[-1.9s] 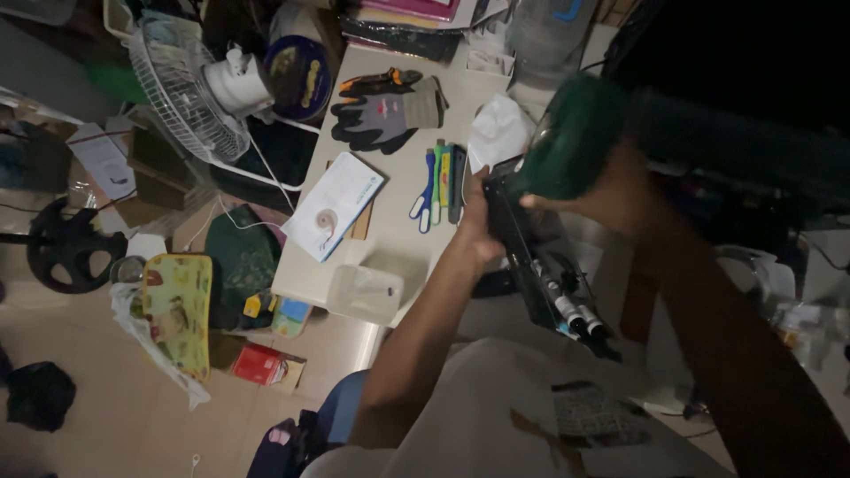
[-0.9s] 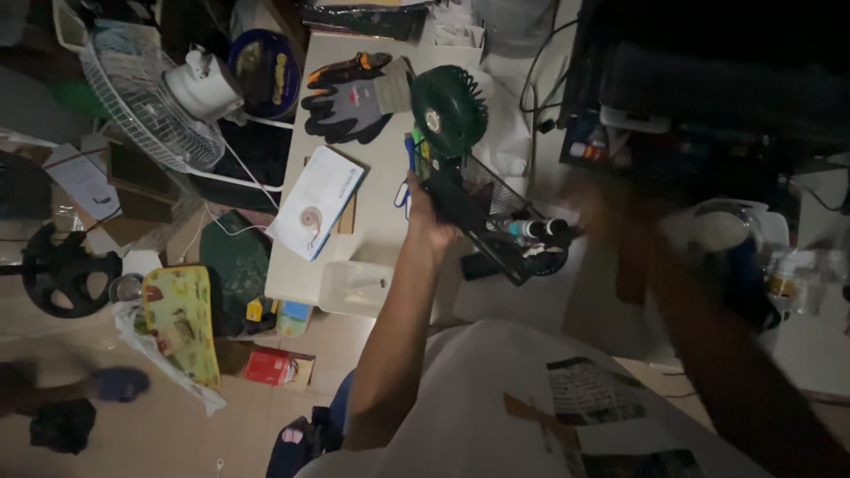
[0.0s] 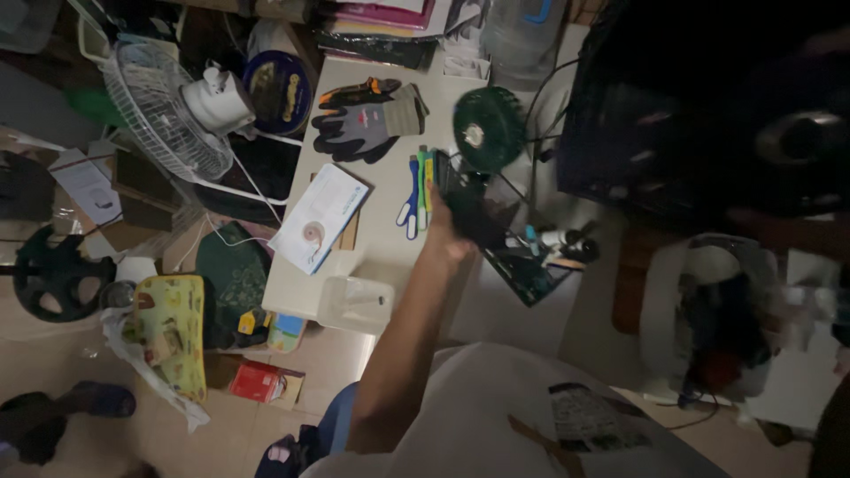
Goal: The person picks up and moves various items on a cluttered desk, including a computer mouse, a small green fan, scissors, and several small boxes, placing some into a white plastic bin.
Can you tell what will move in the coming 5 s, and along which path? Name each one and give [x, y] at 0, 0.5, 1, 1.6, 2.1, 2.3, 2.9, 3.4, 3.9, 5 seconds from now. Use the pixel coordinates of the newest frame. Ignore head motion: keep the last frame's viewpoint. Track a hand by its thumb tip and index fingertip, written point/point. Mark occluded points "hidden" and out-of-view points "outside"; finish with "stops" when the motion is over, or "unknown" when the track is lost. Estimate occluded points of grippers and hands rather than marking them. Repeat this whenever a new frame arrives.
green handheld fan: [487, 135] [508, 130] [511, 116] [514, 125] [507, 123] [508, 122] [494, 66] outside outside [444, 32]
dark blue handheld fan: [790, 139] [564, 180] [546, 173] [645, 98] [549, 124] [535, 136] [493, 126] [496, 5] [424, 17] [401, 76]
black mesh organizer with markers: [515, 243] [538, 250] [545, 248] [542, 241] [548, 238] [553, 235] [528, 218] [511, 118] [461, 118] [446, 155]
left hand: [430, 182]/[484, 183] [450, 179]/[515, 174] [462, 180]/[527, 176] [446, 179]/[513, 171] [453, 182]/[514, 162] [454, 184]/[511, 168] [439, 152]/[492, 137] [446, 57]/[497, 57] [429, 58]/[467, 68] [431, 96]/[459, 103]
right hand: [668, 207]/[691, 85] [591, 235]/[537, 119] [565, 236]/[517, 129] [618, 135]/[666, 32] [528, 121]/[630, 99] [505, 117]/[600, 98] [629, 111]/[625, 116] [509, 168]/[531, 138] [527, 137]/[533, 119] [523, 112]/[529, 100]

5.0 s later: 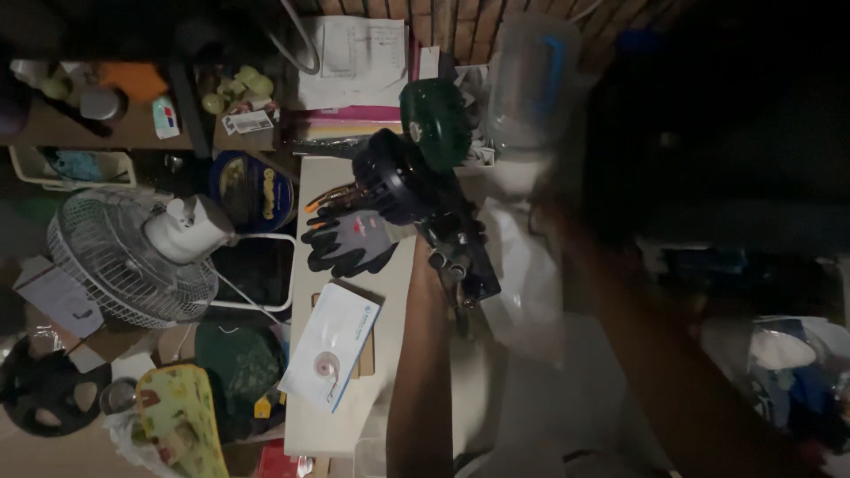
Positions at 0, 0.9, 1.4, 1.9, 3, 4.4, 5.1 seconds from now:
green handheld fan: [436, 125] [363, 193] [373, 187] [411, 154] [622, 69] [603, 73] [595, 69]
dark blue handheld fan: [396, 183] [330, 254] [338, 245] [368, 211] [568, 109] [590, 122] [580, 119]
black mesh organizer with markers: [460, 259] [423, 309] [424, 303] [449, 279] [572, 219] [591, 202] [579, 190]
left hand: [433, 197]/[464, 197] [387, 255]/[415, 249] [392, 245]/[417, 239] [426, 216]/[451, 211] [542, 165]/[567, 169] [571, 145]/[584, 146] [561, 143]/[579, 152]
right hand: [534, 188]/[538, 172] [540, 227]/[542, 214] [495, 161]/[497, 158] [533, 184]/[546, 159] [605, 246]/[600, 231] [624, 256]/[625, 260] [620, 259]/[621, 249]

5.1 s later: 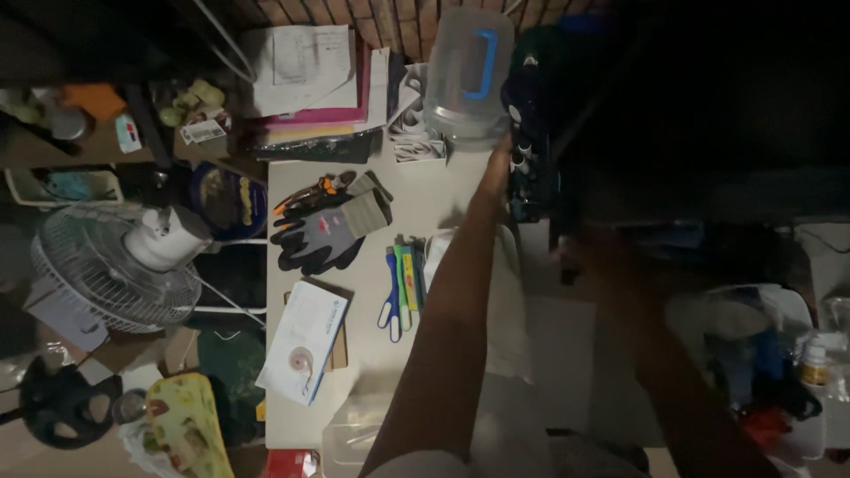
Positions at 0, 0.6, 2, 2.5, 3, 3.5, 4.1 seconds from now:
left hand: [509, 131]/[531, 138] [514, 129]/[531, 127] [525, 139]/[510, 144] [529, 139]/[513, 147] [531, 147]/[519, 141] [529, 147]/[523, 142] [500, 134]/[488, 166]
right hand: [570, 239]/[572, 230] [589, 243]/[584, 236] [601, 236]/[601, 230] [596, 236]/[590, 230] [624, 226]/[611, 230] [614, 229]/[604, 226] [575, 242]/[566, 237]

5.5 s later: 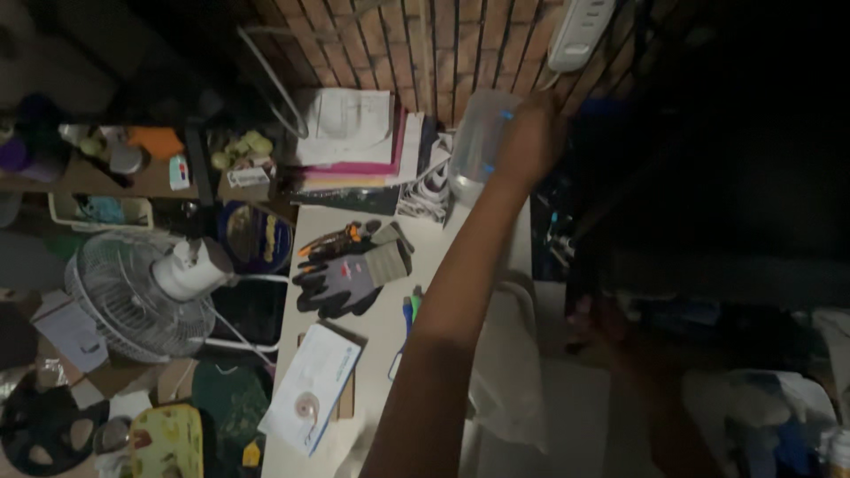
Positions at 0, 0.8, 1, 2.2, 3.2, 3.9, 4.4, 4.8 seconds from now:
green handheld fan: hidden [575, 137] [570, 134] [456, 235] [442, 263] [442, 263] [442, 263] [449, 248]
left hand: [564, 120]/[558, 116] [593, 103]/[600, 72] [600, 126]/[595, 77] [479, 260]/[466, 243] [554, 226]/[544, 222] [551, 226]/[542, 213] [543, 229]/[510, 199] [454, 283]/[430, 255]
right hand: [581, 305]/[579, 293] [569, 312]/[574, 294] [564, 311]/[569, 308] [603, 307]/[591, 296] [600, 316]/[588, 317] [599, 313]/[587, 309] [583, 331]/[589, 324] [576, 335]/[580, 312]

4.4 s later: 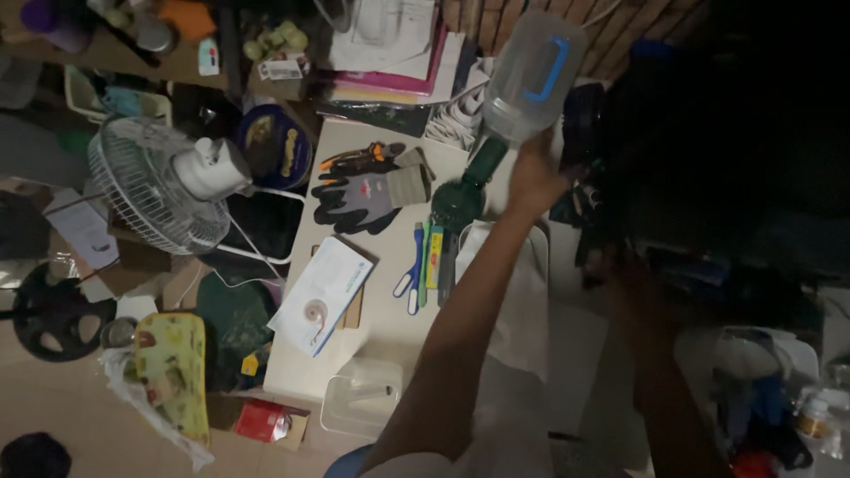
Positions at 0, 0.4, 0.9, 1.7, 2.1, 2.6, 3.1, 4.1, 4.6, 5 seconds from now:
green handheld fan: [464, 194] [473, 179] [470, 149] [635, 57] [655, 57] [625, 80] [625, 80] hidden hidden hidden
left hand: [576, 163]/[547, 130] [475, 213]/[454, 183] [498, 170]/[434, 112] [690, 12]/outside [674, 25]/[642, 12] [641, 98]/outside [553, 97]/[542, 70] [449, 260]/[422, 244] [444, 259]/[421, 254] [449, 254]/[428, 249]
right hand: [596, 270]/[602, 266] [588, 275]/[595, 256] [617, 294]/[619, 271] [613, 288]/[613, 262] [602, 281]/[609, 260] [603, 292]/[606, 264] [595, 303]/[591, 281] [521, 378]/[540, 327] [536, 366]/[556, 316] [561, 371]/[581, 326]

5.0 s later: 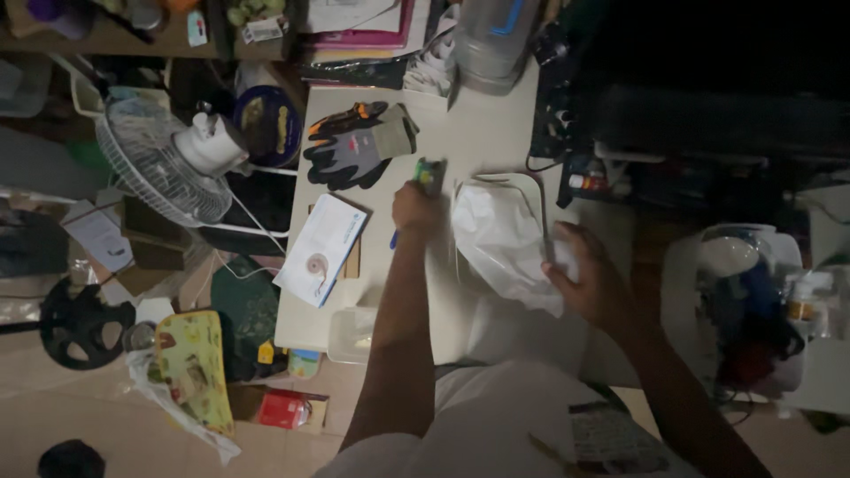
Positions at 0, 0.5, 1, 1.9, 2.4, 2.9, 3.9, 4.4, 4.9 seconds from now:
bunch of utility cutters: [425, 189] [386, 186] [380, 225] [338, 203] [216, 279] [304, 329] [525, 225] outside outside
small translucent plastic tub: [351, 335] [351, 335] [351, 335] [351, 335] [351, 335] [404, 329] hidden hidden hidden
left hand: [439, 197]/[418, 195] [404, 186]/[396, 197] [427, 230]/[410, 230] [417, 218]/[401, 217] [314, 309]/[308, 308] [360, 325]/[355, 325] [472, 225]/[463, 211] outside outside
right hand: [545, 267]/[559, 224] [562, 281]/[565, 239] [492, 219]/[487, 203] [416, 188]/[419, 188] [425, 190]/[432, 192] [456, 341]/[456, 335] [539, 280]/[527, 245] outside outside

